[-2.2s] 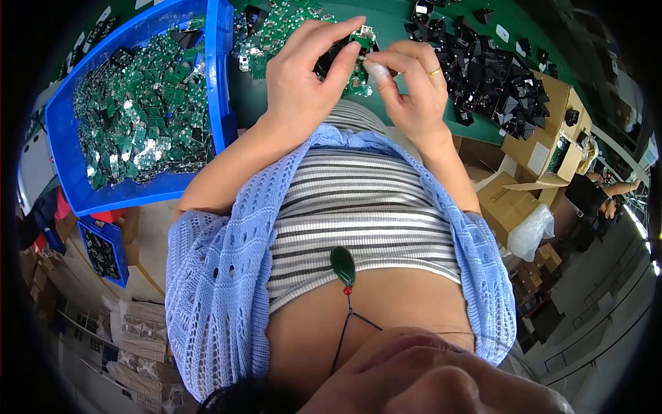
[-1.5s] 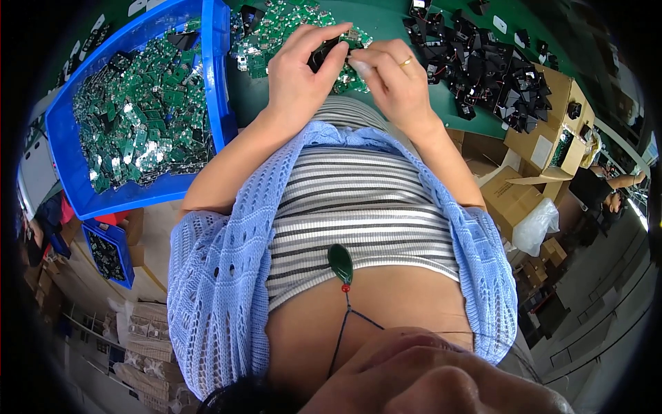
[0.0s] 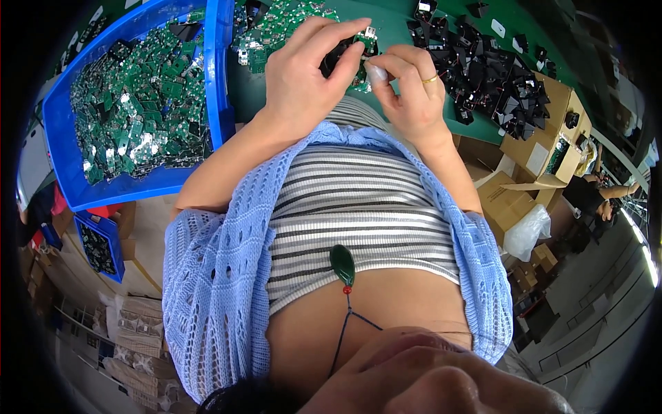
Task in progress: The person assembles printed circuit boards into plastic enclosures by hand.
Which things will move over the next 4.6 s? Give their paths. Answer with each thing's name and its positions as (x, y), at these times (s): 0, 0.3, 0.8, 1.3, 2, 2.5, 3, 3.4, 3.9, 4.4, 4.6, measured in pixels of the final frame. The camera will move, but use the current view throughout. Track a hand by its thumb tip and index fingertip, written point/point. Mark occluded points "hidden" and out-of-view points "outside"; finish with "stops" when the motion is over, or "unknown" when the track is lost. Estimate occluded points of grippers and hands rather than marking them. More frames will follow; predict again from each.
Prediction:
black plastic enclosure: (336, 56) (337, 57) (340, 63) (335, 60) (347, 63) (349, 64) (349, 66) (341, 66) (342, 49) (346, 55) (347, 58)
green circuit board: (365, 43) (365, 45) (366, 49) (364, 47) (374, 48) (377, 47) (374, 51) (376, 53) (369, 51) (353, 60) (365, 57)
left hand: (360, 48)/(366, 25) (356, 47)/(367, 22) (364, 53)/(371, 33) (359, 52)/(365, 32) (363, 51)/(378, 27) (371, 50)/(381, 30) (368, 55)/(382, 35) (363, 56)/(372, 30) (341, 41)/(347, 22) (346, 56)/(338, 33) (351, 64)/(335, 37)
right hand: (370, 66)/(378, 58) (371, 69)/(375, 60) (373, 76)/(381, 64) (369, 69)/(377, 61) (372, 72)/(388, 66) (374, 69)/(389, 65) (368, 72)/(383, 65) (365, 73)/(389, 47) (379, 63)/(394, 47) (358, 77)/(367, 69) (371, 62)/(381, 56)

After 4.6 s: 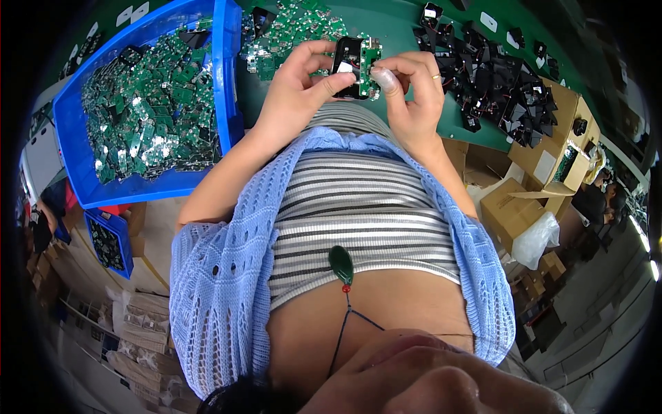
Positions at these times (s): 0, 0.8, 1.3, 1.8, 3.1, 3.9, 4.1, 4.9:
black plastic enclosure: (350, 67) outside hidden hidden hidden hidden hidden hidden
green circuit board: (367, 66) outside hidden hidden hidden hidden hidden hidden
black plastic enclosure: hidden hidden hidden (284, 60) (305, 78) (316, 69) (317, 73) (325, 79)
green circuit board: hidden hidden hidden (325, 19) (331, 74) (344, 56) (341, 65) (344, 75)
left hand: (353, 74)/(338, 46) outside outside (285, 49)/(286, 48) (306, 74)/(316, 69) (319, 62)/(313, 51) (320, 66)/(316, 54) (337, 77)/(336, 47)
right hand: (372, 72)/(382, 66) outside outside (319, 17)/(327, 8) (332, 68)/(320, 65) (364, 71)/(374, 55) (363, 77)/(370, 61) (366, 79)/(373, 72)

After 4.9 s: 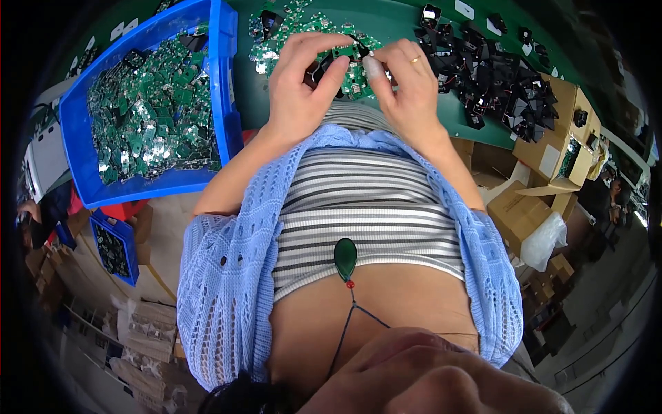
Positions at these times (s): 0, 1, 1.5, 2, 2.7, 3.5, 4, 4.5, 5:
left hand: (343, 62)/(341, 34) (346, 59)/(339, 32) (342, 60)/(346, 28) (344, 68)/(345, 38) (346, 67)/(346, 39) (349, 76)/(351, 48) (347, 73)/(349, 45) (343, 70)/(345, 44) (340, 68)/(340, 36)
right hand: (371, 64)/(377, 57) (370, 76)/(375, 67) (371, 80)/(363, 64) (370, 83)/(361, 70) (367, 82)/(365, 72) (370, 89)/(366, 76) (370, 89)/(367, 76) (368, 82)/(374, 61) (361, 72)/(374, 40)

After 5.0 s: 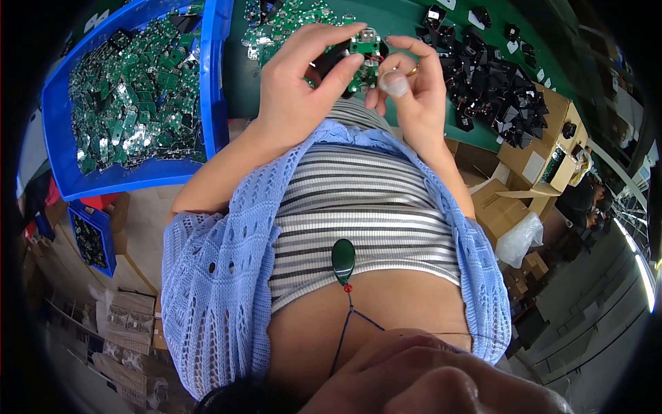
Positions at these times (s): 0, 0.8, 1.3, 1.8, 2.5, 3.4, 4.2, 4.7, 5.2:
black plastic enclosure: (339, 59) (354, 44) (338, 40) (337, 22) outside outside outside outside outside
green circuit board: (365, 52) (360, 51) (338, 62) (333, 32) outside outside outside outside outside
left hand: (354, 63)/(361, 30) (344, 47)/(346, 15) (339, 54)/(335, 34) (321, 46)/(316, 34) (329, 40)/(309, 23) (316, 28)/(302, 7) (325, 33)/(317, 9) (318, 12)/outside outside
right hand: (377, 70)/(393, 38) (370, 67)/(373, 59) (354, 80)/(351, 56) (339, 60)/(344, 54) (337, 38)/(344, 32) (331, 35)/(333, 24) (346, 39)/(349, 27) (337, 28)/(343, 12) outside

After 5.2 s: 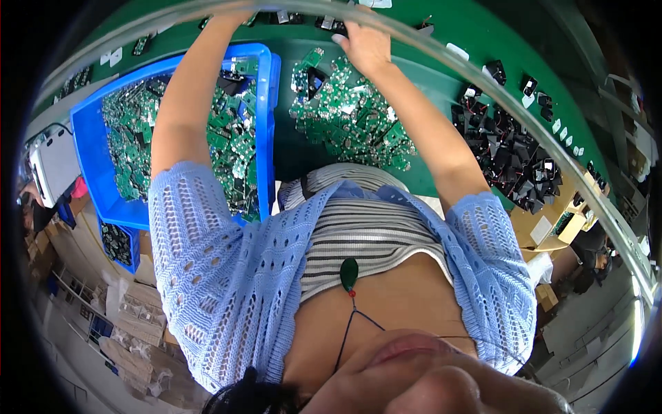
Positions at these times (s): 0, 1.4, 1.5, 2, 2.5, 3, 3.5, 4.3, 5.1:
black plastic enclosure: (249, 18) (271, 11) (271, 11) (271, 11) (271, 11) (271, 11) hidden hidden hidden
green circuit board: (249, 19) (271, 11) (271, 11) (271, 11) (271, 11) (271, 11) hidden hidden hidden
black plastic enclosure: (286, 18) (410, 81) (425, 96) (483, 125) hidden hidden hidden hidden hidden
black plastic enclosure: (333, 24) (444, 91) (454, 110) (497, 144) hidden hidden hidden hidden hidden
black plastic enclosure: (425, 29) (425, 29) (425, 29) (425, 29) (415, 30) (382, 161) (421, 224) (432, 228) (430, 218)
green circuit board: hidden hidden hidden (432, 151) (432, 151) (418, 142) (448, 192) (438, 211) (458, 210)
left hand: outside/(246, 0) (407, 94)/(414, 69) (419, 110)/(425, 86) (476, 130)/(493, 114) (399, 33)/(400, 17) (373, 156)/(368, 142) (407, 183)/(416, 175) (416, 183)/(421, 175) (417, 179)/(427, 166)
right hand: (337, 33)/(342, 11) (433, 92)/(454, 86) (444, 110)/(462, 107) (492, 143)/(506, 140) (481, 139)/(496, 135) (406, 146)/(416, 141) (447, 182)/(447, 169) (427, 190)/(432, 176) (458, 194)/(457, 178)

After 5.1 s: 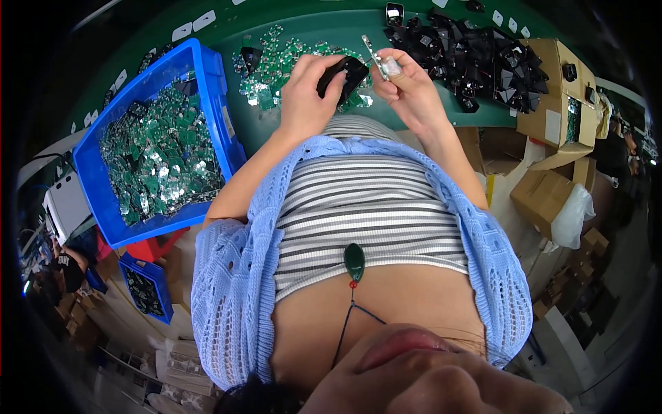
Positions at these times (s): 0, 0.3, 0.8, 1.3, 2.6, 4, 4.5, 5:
black plastic enclosure: (344, 78) (335, 79) (360, 70) (356, 69) (325, 39) (269, 59) (242, 70) (226, 65)
green circuit board: (374, 58) (368, 70) (346, 69) (339, 64) (341, 56) (326, 52) (327, 50) (322, 47)
left hand: (343, 76)/(341, 58) (344, 74)/(339, 57) (339, 71)/(336, 63) (330, 66)/(326, 60) (339, 65)/(344, 51) (331, 71)/(323, 41) (326, 72)/(326, 38) (324, 65)/(320, 33)
right hand: (387, 62)/(378, 51) (379, 70)/(377, 58) (358, 77)/(359, 57) (349, 73)/(348, 60) (361, 65)/(366, 58) (351, 71)/(354, 62) (348, 74)/(350, 66) (352, 71)/(357, 62)

